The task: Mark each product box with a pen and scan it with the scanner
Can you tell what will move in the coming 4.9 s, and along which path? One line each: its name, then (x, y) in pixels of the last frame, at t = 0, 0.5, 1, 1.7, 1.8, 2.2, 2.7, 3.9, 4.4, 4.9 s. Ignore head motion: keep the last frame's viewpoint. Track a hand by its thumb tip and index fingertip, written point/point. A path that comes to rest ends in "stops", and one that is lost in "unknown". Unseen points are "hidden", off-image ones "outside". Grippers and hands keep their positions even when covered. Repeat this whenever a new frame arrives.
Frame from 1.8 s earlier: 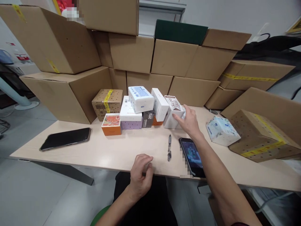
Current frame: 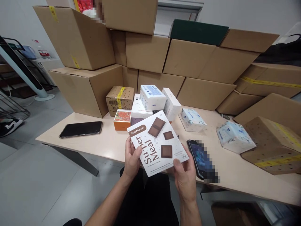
white Super Meal box: (158, 143) (153, 147) (155, 147) (159, 139) (159, 141) (160, 140) (159, 141) (164, 148) stops
black and clear pen: (180, 141) (180, 141) (180, 141) hidden hidden hidden hidden (216, 165) (202, 144) (195, 143)
left hand: (140, 146)/(135, 135) (120, 139)/(130, 129) (134, 151)/(132, 139) (138, 154)/(134, 139) (138, 153)/(134, 141) (141, 151)/(134, 135) (147, 150)/(140, 132) (145, 152)/(147, 137) (140, 148)/(148, 138) (140, 148)/(148, 138)
right hand: (176, 158)/(182, 145) (170, 164)/(179, 142) (166, 180)/(173, 162) (172, 164)/(178, 154) (171, 163)/(176, 154) (180, 161)/(181, 154) (177, 150)/(174, 142) (196, 155)/(194, 156) (184, 137)/(183, 141) (181, 139)/(179, 143)

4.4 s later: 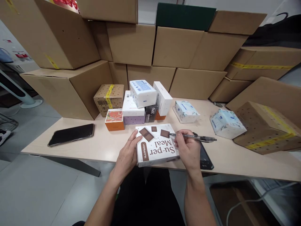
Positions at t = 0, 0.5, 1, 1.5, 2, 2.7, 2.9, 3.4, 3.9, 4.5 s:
white Super Meal box: (157, 144) (156, 144) (157, 144) (159, 145) (157, 140) (150, 134) stops
black and clear pen: (193, 137) (187, 136) (194, 139) (185, 132) hidden hidden hidden hidden hidden hidden
black handheld scanner: (203, 156) (203, 156) (203, 156) (203, 156) (192, 148) (191, 156) (174, 156) (171, 154) (172, 153) (173, 152)
left hand: (135, 147)/(141, 137) (135, 147)/(142, 136) (135, 147)/(142, 136) (144, 169)/(141, 152) (144, 155)/(145, 145) (157, 160)/(163, 149) (157, 159)/(161, 145) (157, 158)/(160, 140) (156, 159)/(163, 141) (156, 159)/(163, 141)
right hand: (177, 131)/(177, 135) (174, 133)/(173, 138) (179, 133)/(177, 135) (189, 144)/(181, 129) (188, 147)/(198, 135) (180, 166)/(200, 153) (166, 165)/(184, 152) (164, 165)/(184, 152) (163, 165)/(186, 153) (163, 165)/(187, 154)

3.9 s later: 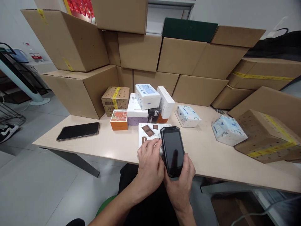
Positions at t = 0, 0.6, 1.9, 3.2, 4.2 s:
white Super Meal box: (152, 134) (152, 134) (159, 140) (232, 119) (216, 117)
black handheld scanner: (173, 151) (173, 152) (197, 151) stops
blue and white tissue pack: (188, 116) (188, 116) (188, 116) (188, 116) (199, 117)
left hand: (157, 159)/(165, 141) (157, 158)/(165, 141) (144, 147)/(144, 139) (153, 150)/(156, 143) (150, 148)/(152, 143)
right hand: (164, 164)/(187, 154) (164, 165)/(187, 155) (184, 154)/(181, 147) (222, 126)/(260, 125) (203, 129)/(215, 119)

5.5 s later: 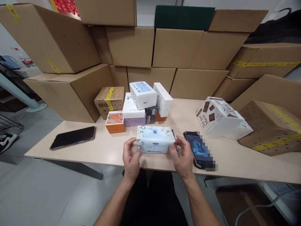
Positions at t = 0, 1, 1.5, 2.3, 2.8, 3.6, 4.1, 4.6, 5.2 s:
black and clear pen: (174, 134) (174, 134) (173, 135) (172, 136) (182, 146) (203, 166) (192, 159) (196, 159) (173, 144)
left hand: (139, 149)/(135, 140) (139, 159)/(132, 142) (149, 169)/(139, 152) (152, 150)/(139, 133) (149, 152)/(148, 136) (151, 148)/(147, 133) (151, 147)/(147, 132) (151, 147)/(147, 132) (151, 147)/(146, 130)
right hand: (171, 147)/(176, 136) (164, 152)/(168, 138) (155, 152)/(172, 133) (169, 142)/(171, 134) (183, 145)/(178, 140) (179, 148)/(178, 144) (173, 144)/(172, 140) (178, 143)/(176, 141) (177, 143)/(170, 136)

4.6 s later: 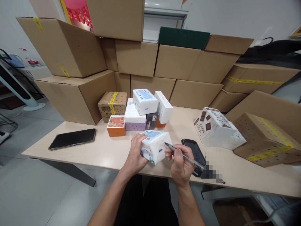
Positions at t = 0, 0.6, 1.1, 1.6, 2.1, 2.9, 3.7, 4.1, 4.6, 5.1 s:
black and clear pen: (194, 163) (172, 150) stops
black handheld scanner: (195, 156) (195, 156) (194, 155) (193, 154) (187, 169) (171, 192) (165, 181) (165, 178) (190, 168) (196, 160)
blue and white tissue pack: (156, 146) (157, 146) (156, 145) (153, 140) stops
left hand: (150, 152)/(148, 137) (150, 152)/(147, 135) (149, 151)/(146, 134) (145, 147)/(144, 131) (139, 146)/(146, 134) (161, 186)/(165, 176) (154, 176)/(155, 168) (147, 173)/(148, 169) (154, 161)/(150, 145) (149, 156)/(150, 147)
right hand: (177, 149)/(175, 147) (176, 149)/(169, 142) (189, 157)/(204, 149) (189, 158)/(202, 148) (180, 176)/(197, 162) (160, 198)/(183, 187) (154, 188)/(178, 178) (155, 185)/(179, 177) (176, 175)/(204, 170) (189, 160)/(205, 153)

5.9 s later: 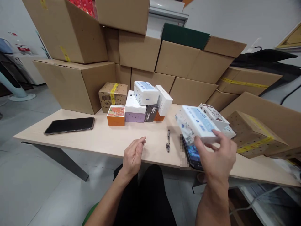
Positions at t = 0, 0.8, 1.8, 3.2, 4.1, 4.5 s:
black and clear pen: (168, 141) (168, 141) hidden hidden (192, 138) (174, 129)
blue and white tissue pack: (198, 125) (191, 123) stops
white power bank box: (164, 100) (164, 100) (147, 135) (147, 133) (147, 138) (145, 137)
left hand: (140, 145)/(146, 138) (143, 145)/(148, 142) (125, 134)/(124, 127) (128, 132)/(123, 127) (133, 140)/(135, 137) (147, 146)/(149, 140)
right hand: (195, 136)/(210, 127) (164, 103)/(170, 101) (168, 133)/(168, 126) (165, 136)/(168, 145) (180, 135)/(181, 135) (159, 128)/(160, 131)

